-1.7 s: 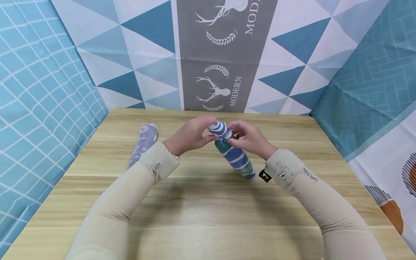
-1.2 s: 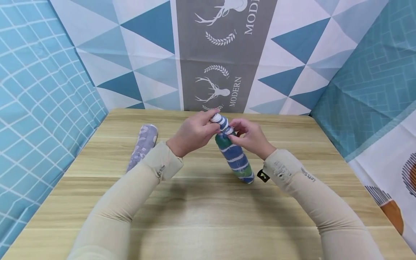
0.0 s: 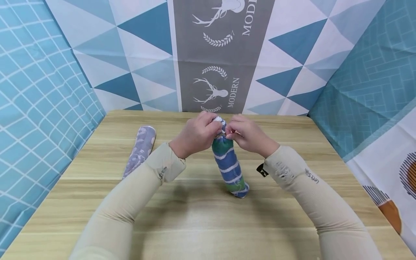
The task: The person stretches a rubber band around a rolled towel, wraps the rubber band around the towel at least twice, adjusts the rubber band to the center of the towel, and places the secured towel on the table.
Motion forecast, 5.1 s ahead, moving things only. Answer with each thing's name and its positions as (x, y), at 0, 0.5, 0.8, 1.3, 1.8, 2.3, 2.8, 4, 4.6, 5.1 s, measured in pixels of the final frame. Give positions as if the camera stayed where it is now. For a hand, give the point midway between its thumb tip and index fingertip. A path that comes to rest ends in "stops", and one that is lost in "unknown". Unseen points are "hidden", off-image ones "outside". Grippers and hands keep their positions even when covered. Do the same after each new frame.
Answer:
blue and green striped rolled towel: (228, 162) (226, 162) (235, 168) (230, 166) (235, 164) (234, 164) (233, 169) (235, 173) (231, 176) (229, 172)
thin rubber band: (224, 135) (223, 142) hidden hidden hidden hidden hidden hidden hidden (215, 149)
left hand: (214, 127) (209, 120) (216, 127) (210, 123) (218, 135) (213, 138) (212, 134) (218, 137) (212, 139) (210, 141)
right hand: (224, 137) (225, 155) (221, 145) (215, 157) (226, 150) (219, 143) (216, 142) (221, 145) (215, 148) (213, 149)

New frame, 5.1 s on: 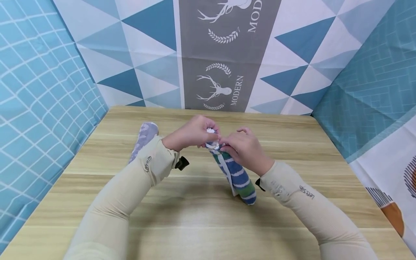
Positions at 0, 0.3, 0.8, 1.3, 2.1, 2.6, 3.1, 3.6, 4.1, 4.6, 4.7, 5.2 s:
blue and green striped rolled towel: (233, 170) (233, 172) (233, 171) (233, 173) (235, 175) (223, 154) (232, 168) (234, 170) (234, 167) (235, 164) (236, 161) (235, 172)
left hand: (214, 138) (215, 139) (214, 138) (216, 139) (218, 141) (212, 130) (216, 137) (216, 137) unknown

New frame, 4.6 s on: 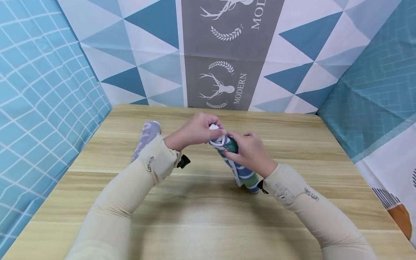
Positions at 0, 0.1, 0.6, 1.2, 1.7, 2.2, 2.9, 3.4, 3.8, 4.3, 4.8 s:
blue and green striped rolled towel: (237, 163) (238, 161) (237, 171) (240, 158) (231, 175) (234, 176) (236, 180) (244, 177) (242, 179) (239, 178) (234, 173)
left hand: (219, 133) (222, 133) (219, 144) (215, 124) (217, 131) (219, 133) (216, 131) (220, 144) (223, 140) (215, 125) (218, 131)
right hand: (221, 144) (223, 142) (221, 145) (222, 137) (220, 140) (222, 141) (227, 157) (233, 144) (231, 144) (229, 147) (219, 139)

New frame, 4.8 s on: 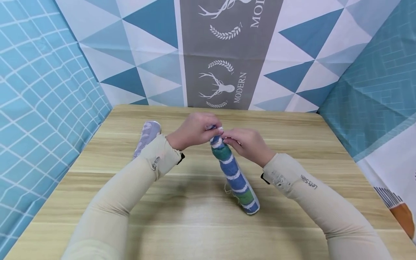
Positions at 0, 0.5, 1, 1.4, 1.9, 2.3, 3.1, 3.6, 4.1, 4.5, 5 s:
blue and green striped rolled towel: (234, 173) (234, 166) (235, 163) (234, 165) (236, 172) (237, 169) (234, 158) (230, 164) (229, 173) (228, 159) (229, 166)
right hand: (218, 139) (215, 136) (218, 133) (220, 135) (225, 149) (223, 154) (231, 148) (220, 141) (219, 146) (223, 135) (222, 139)

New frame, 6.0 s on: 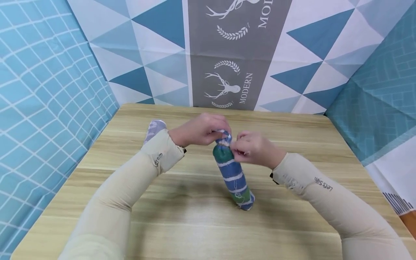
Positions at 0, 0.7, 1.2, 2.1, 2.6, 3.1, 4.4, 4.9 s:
blue and green striped rolled towel: (233, 173) (236, 171) (235, 171) (235, 170) (236, 170) (222, 144) (238, 157) (235, 163)
thin rubber band: (226, 144) (228, 144) (226, 146) hidden hidden (224, 136) hidden hidden
left hand: (223, 134) (224, 133) (223, 133) (227, 132) (229, 132) (221, 118) (222, 125) (222, 126)
right hand: (230, 149) (230, 145) (226, 145) (231, 144) (230, 145) (226, 158) (230, 133) (227, 135)

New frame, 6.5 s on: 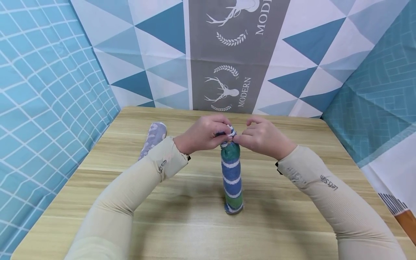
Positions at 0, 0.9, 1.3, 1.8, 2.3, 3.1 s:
blue and green striped rolled towel: (231, 172) (232, 171) (229, 179) (228, 179) (228, 179) (239, 159)
left hand: (227, 136) (228, 135) (228, 137) (226, 134) (225, 134) (220, 130)
right hand: (234, 139) (232, 140) (234, 146) (237, 151) (236, 154) (229, 136)

